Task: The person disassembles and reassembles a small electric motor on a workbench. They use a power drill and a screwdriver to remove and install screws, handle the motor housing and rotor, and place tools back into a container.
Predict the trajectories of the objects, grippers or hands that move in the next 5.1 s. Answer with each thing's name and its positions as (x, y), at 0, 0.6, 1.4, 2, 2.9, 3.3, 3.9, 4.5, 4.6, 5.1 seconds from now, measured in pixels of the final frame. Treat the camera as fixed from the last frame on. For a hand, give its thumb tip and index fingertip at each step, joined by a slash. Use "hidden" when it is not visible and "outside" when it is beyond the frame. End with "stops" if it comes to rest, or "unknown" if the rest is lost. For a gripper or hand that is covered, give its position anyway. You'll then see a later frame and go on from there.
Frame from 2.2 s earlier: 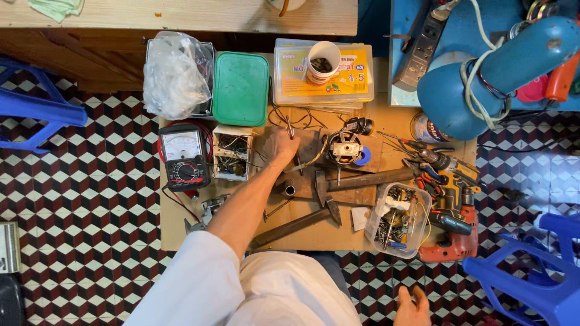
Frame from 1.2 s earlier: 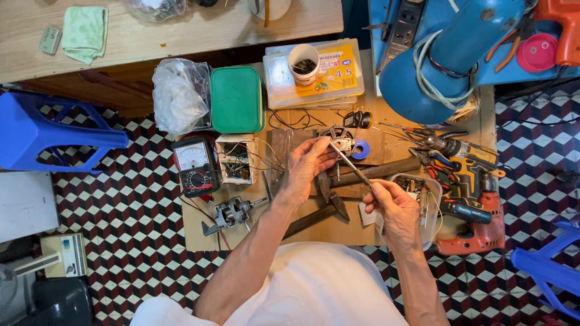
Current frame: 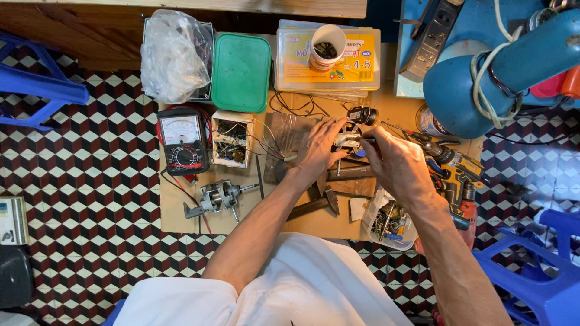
thin metal rod tool with dark end: (367, 138) (356, 136) (352, 135) (348, 128) (348, 135) (349, 137) (354, 154) (347, 171) (347, 169) (358, 172)
small electric motor with wires: (347, 139) (346, 138) (347, 138) (343, 139) (343, 140) (343, 141) (341, 145) (342, 153) (342, 152) (350, 118)
left hand: (344, 154)/(343, 117) (345, 153)/(345, 116) (346, 157)/(342, 116) (346, 158)/(342, 116) (345, 158)/(340, 118) (345, 157)/(342, 117) (341, 157)/(326, 138) (331, 134)/(345, 148) (329, 135)/(342, 145) (335, 114)/(345, 115)
right hand: (361, 144)/(369, 142) (353, 138)/(379, 151) (351, 137)/(371, 143) (349, 140)/(355, 139) (346, 140)/(359, 140) (349, 137)/(366, 153) (360, 155)/(370, 171) (342, 175)/(351, 179) (342, 177)/(350, 188) (369, 186)/(353, 206)

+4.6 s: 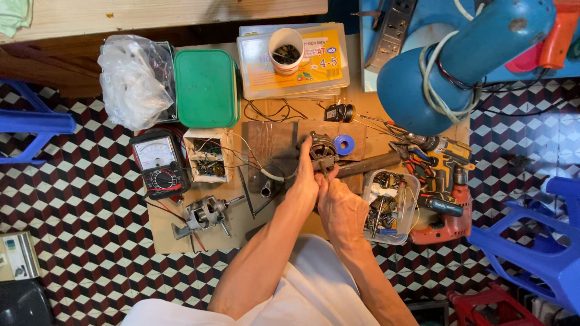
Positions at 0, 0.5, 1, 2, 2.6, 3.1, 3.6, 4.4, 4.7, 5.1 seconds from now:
thin metal rod tool with dark end: (324, 172) (332, 176) (332, 183) (332, 183) (330, 185) (331, 185) (339, 179) (353, 187) (349, 192) (337, 161)
small electric motor with wires: (321, 152) (317, 120) (308, 119) (304, 120) (303, 120) (303, 121) (303, 119) (319, 124) (304, 120) (324, 126)
left hand: (305, 137)/(321, 145) (298, 120)/(314, 117) (294, 129)/(302, 115) (293, 127)/(300, 116) (292, 127)/(300, 116) (292, 128)/(300, 117) (295, 122)/(299, 111) (311, 120)/(306, 103) (303, 121)/(294, 110) (327, 127)/(326, 133)
right hand: (320, 181)/(330, 190) (345, 189)/(331, 211) (338, 201)/(327, 214) (338, 200)/(331, 212) (335, 204)/(326, 216) (337, 203)/(326, 214) (354, 188)/(337, 210) (358, 202)/(357, 211) (348, 200)/(361, 198) (336, 166)/(341, 168)

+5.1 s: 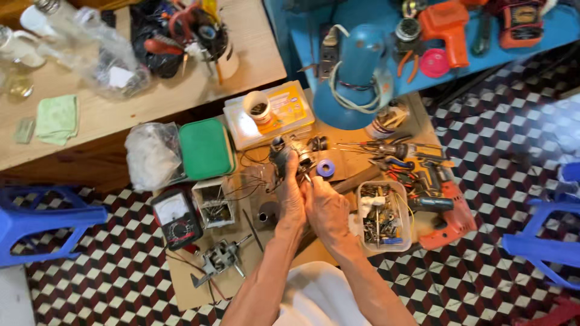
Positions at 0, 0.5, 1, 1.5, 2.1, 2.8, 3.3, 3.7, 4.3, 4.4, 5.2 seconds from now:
thin metal rod tool with dark end: (308, 180) (300, 187) (314, 207) (320, 192) (323, 183) (326, 177) (339, 185) (340, 189) (343, 184) (340, 183) (338, 184)
small electric motor with wires: (292, 158) (281, 162) (271, 154) (278, 165) (286, 170) (286, 168) (291, 166) (296, 165) (282, 165) (277, 167) (275, 177)
left hand: (292, 156)/(296, 163) (279, 163)/(285, 163) (267, 155)/(275, 153) (263, 157)/(271, 158) (267, 164)/(286, 169) (265, 165)/(296, 168) (272, 165)/(302, 165) (277, 159)/(304, 165) (260, 169)/(278, 167) (250, 164)/(275, 166) (256, 167)/(271, 171)
right hand: (308, 184)/(313, 185) (301, 189)/(298, 199) (312, 200)/(305, 215) (323, 201)/(317, 207) (323, 191)/(320, 197) (327, 184)/(328, 186) (341, 191)/(344, 194) (341, 195)/(345, 197) stops

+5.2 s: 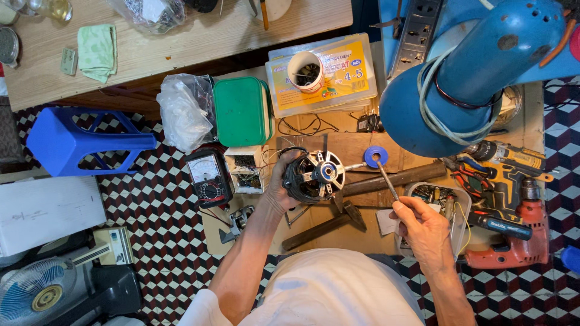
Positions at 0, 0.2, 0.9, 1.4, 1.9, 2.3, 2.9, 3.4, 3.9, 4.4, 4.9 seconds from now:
thin metal rod tool with dark end: (391, 188) (398, 189) (411, 205) (400, 207) (363, 210) (361, 265) (319, 266) (315, 253) (257, 210) (276, 149) (300, 113)
small electric motor with wires: (315, 177) (315, 163) (342, 150) (344, 157) (345, 152) stops
left hand: (295, 150)/(313, 156) (293, 153)/(307, 151) (362, 159)/(330, 139) (364, 170)/(324, 149) (365, 213)/(376, 211) (330, 223)/(344, 220) (300, 249)/(312, 249) (265, 238)/(276, 243) (231, 210)/(242, 204) (248, 129)/(267, 130) (281, 107)/(304, 113)
right hand: (398, 206)/(394, 202) (400, 204)/(396, 200) (411, 217)/(406, 214) (397, 220)/(395, 212) (367, 233)/(370, 217) (366, 259)/(356, 266) (322, 281)/(331, 272) (324, 266)/(324, 258) (287, 223)/(285, 206) (296, 172)/(298, 153) (307, 159)/(308, 139)

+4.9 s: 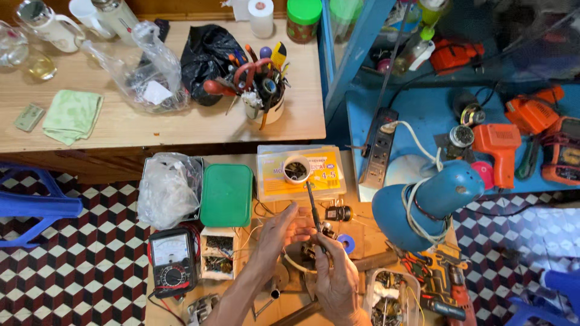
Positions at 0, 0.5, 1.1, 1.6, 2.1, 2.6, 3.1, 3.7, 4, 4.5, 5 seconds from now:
thin metal rod tool with dark end: (315, 216) (276, 247) (291, 282) (308, 279) (327, 325) (391, 304) (396, 319) (411, 320) outside outside (416, 325)
left hand: (295, 208)/(306, 213) (274, 246)/(278, 245) (288, 282)/(294, 281) (311, 292)/(310, 277) (343, 316)/(336, 321) (395, 314)/(386, 306) outside/(394, 323) outside outside outside outside
right hand: (317, 251)/(321, 236) (299, 297)/(304, 270) (304, 323)/(305, 305) outside (471, 325)/(473, 323) outside outside outside outside outside/(425, 325) (441, 319)/(427, 316)

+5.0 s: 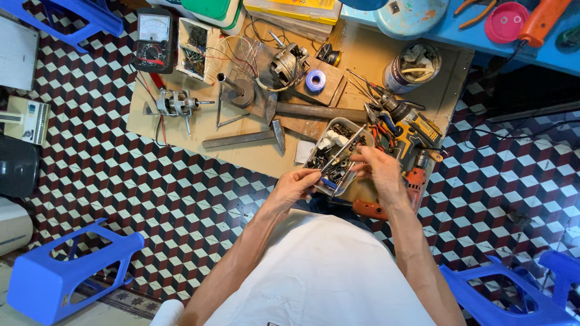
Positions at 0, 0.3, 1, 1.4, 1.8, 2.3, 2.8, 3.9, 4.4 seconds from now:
thin metal rod tool with dark end: (339, 154) (340, 167) (345, 172) (342, 175) (341, 168) (246, 119) (211, 64) outside (231, 12)
left hand: (317, 175)/(322, 176) (322, 187)/(321, 184) (339, 189)/(332, 187) (333, 195)/(334, 200) (339, 198)/(339, 207) (239, 96)/(250, 87) (192, 45)/(201, 44) outside outside
right hand: (364, 152)/(355, 152) (366, 179)/(360, 182) (355, 195)/(351, 197) (361, 178)/(350, 183) (342, 168)/(336, 173) (257, 127)/(258, 142) (220, 69)/(228, 70) outside outside/(251, 3)

